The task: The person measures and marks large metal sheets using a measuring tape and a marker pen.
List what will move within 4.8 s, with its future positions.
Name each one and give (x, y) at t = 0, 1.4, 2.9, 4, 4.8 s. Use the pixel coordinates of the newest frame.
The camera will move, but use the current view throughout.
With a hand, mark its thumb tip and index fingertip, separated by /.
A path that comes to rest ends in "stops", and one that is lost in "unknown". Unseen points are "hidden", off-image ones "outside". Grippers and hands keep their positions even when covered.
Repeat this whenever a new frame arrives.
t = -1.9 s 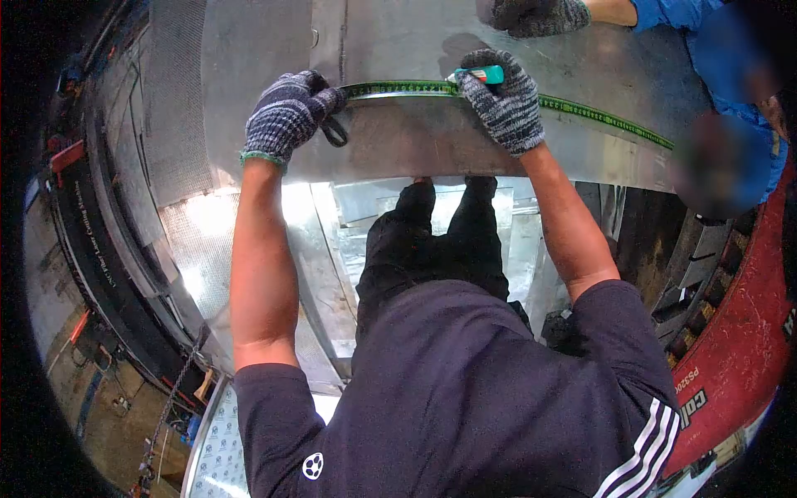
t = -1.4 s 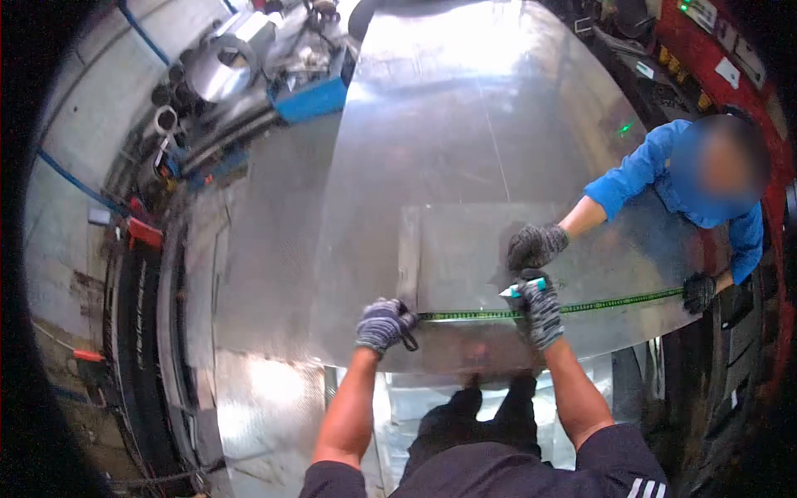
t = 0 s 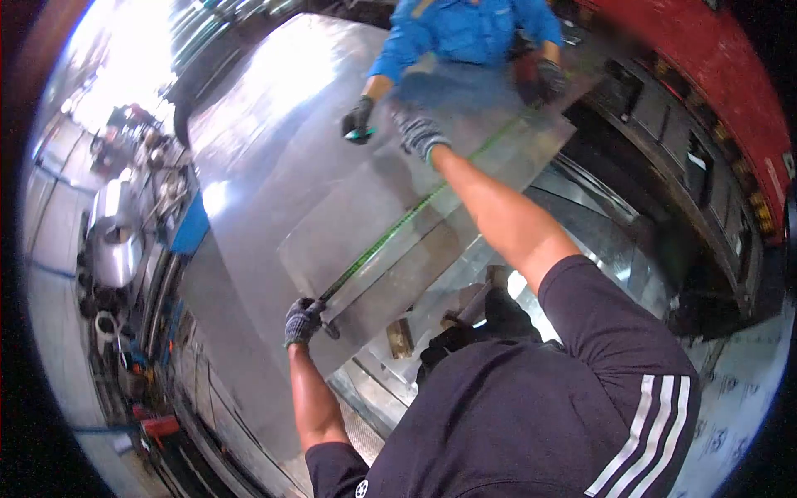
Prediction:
green tape measure: (386, 237) (388, 154) (375, 165) (299, 239) (323, 299)
left hand: (321, 304)/(320, 308) (288, 267)/(285, 266) (297, 243)/(296, 244) (297, 340)/(279, 349) (304, 341)/(298, 350)
right hand: (391, 117)/(397, 118) (600, 276)/(600, 280) (576, 262)/(578, 261) (583, 255)/(584, 253) (609, 304)/(613, 301)

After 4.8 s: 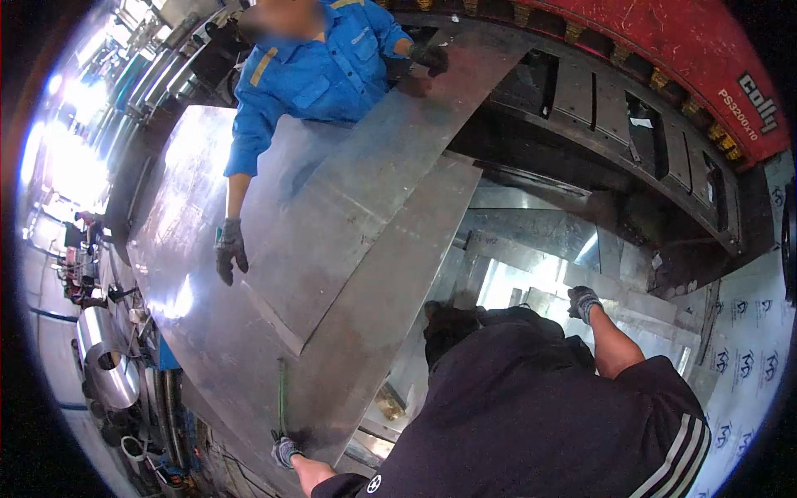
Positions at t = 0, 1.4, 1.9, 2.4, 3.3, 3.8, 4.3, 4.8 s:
green tape measure: (283, 398) (366, 88) (423, 42) (413, 94) stops
left hand: (283, 436)/(282, 444) (328, 130)/(320, 135) (409, 114)/(394, 97) (536, 266)/(535, 256) (588, 205)/(583, 204) (555, 212)/(550, 209) (574, 236)/(565, 239) (576, 269)/(568, 274)
right hand: (562, 310)/(567, 303) (552, 336)/(552, 338) (567, 335)/(564, 340) (581, 310)/(584, 305) (621, 246)/(619, 245) (615, 189)/(614, 194) (609, 116)/(610, 110) (601, 133)/(602, 122)

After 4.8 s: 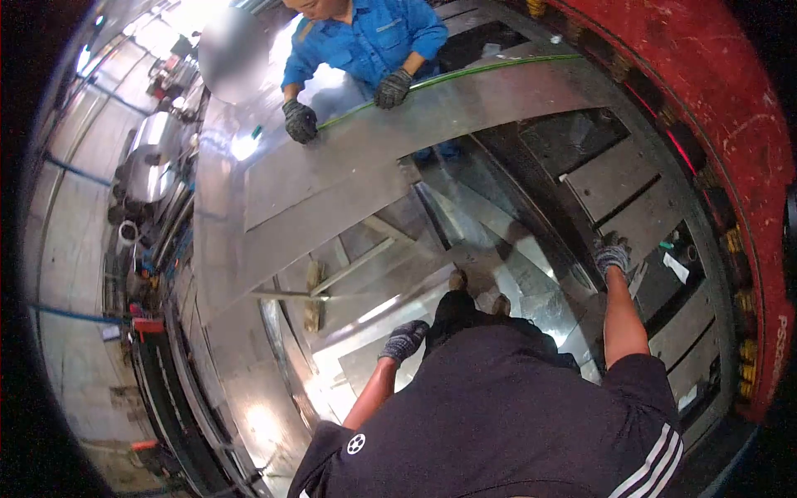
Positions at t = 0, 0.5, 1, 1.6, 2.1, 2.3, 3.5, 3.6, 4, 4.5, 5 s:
green tape measure: (423, 83) (423, 83) (423, 83) (423, 83) (423, 83) (423, 83) (240, 145) (240, 143) (235, 143) (237, 147) (229, 154)
left hand: (425, 328)/(425, 326) (415, 353)/(416, 356) (413, 322)/(411, 322) (416, 339)/(414, 338) (415, 340)/(414, 340) (404, 330)/(404, 329) (251, 165)/(246, 159) (250, 164)/(247, 161) (243, 167)/(240, 165) (243, 172)/(236, 168) (239, 178)/(231, 178)
right hand: (600, 242)/(615, 232) (596, 237)/(607, 238) (596, 237)/(608, 236) (595, 239)/(610, 236) (596, 240)/(609, 233) (596, 241)/(607, 234) (508, 333)/(492, 327) (502, 338)/(496, 330) (466, 299)/(477, 296) (446, 302)/(454, 305) (437, 296)/(450, 281)

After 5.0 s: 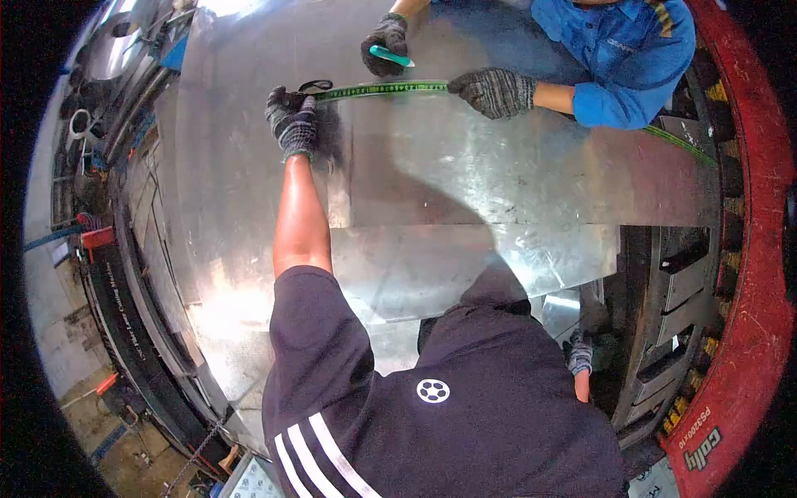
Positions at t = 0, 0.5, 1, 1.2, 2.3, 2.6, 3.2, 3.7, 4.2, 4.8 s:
green tape measure: (392, 87) (393, 88) (375, 90) (377, 90) (390, 90) (392, 89) (398, 88) (401, 88) (405, 88) (454, 86)
right hand: (565, 342)/(576, 328) (557, 342)/(567, 322) (563, 336)/(567, 324) (557, 338)/(563, 324) (559, 336)/(565, 323) (567, 332)/(566, 321) (558, 333)/(560, 322) (558, 329)/(558, 320) (556, 331)/(556, 321) (549, 333)/(555, 323)

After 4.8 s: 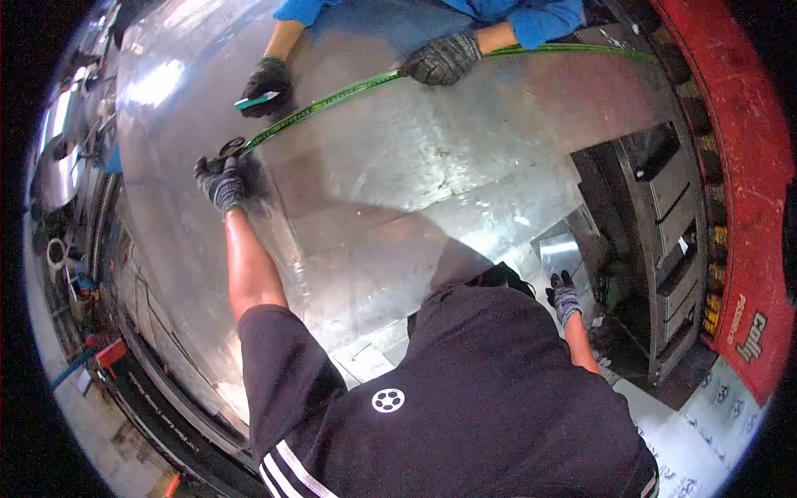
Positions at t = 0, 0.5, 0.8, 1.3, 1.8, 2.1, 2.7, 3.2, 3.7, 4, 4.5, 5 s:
green tape measure: (349, 92) (393, 76) (394, 75) (397, 75) (392, 76) (383, 79) (398, 76) (394, 76) (392, 77) (387, 79) (398, 75) (400, 74)

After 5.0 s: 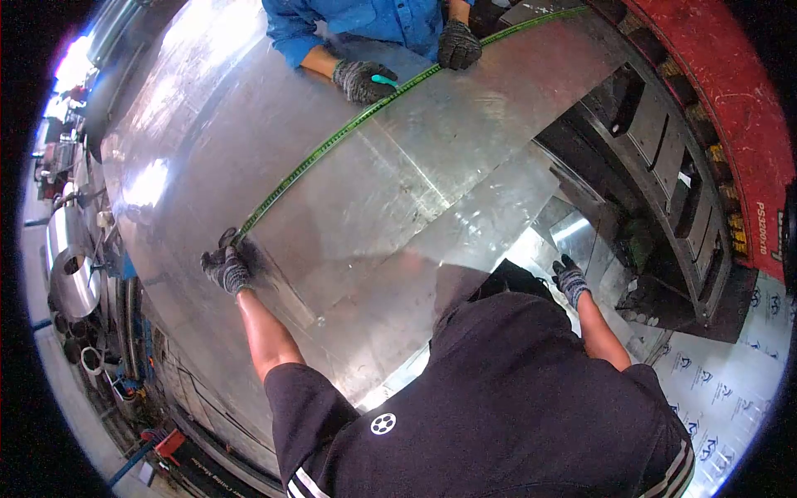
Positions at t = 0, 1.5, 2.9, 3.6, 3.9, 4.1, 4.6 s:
green tape measure: (351, 126) (361, 115) (384, 100) stops
left hand: (226, 246)/(209, 249) (222, 243)/(215, 240) (210, 248)/(220, 237) (214, 247)/(223, 233) (221, 252)/(211, 250) (217, 260)/(217, 252) (218, 248)/(219, 244)

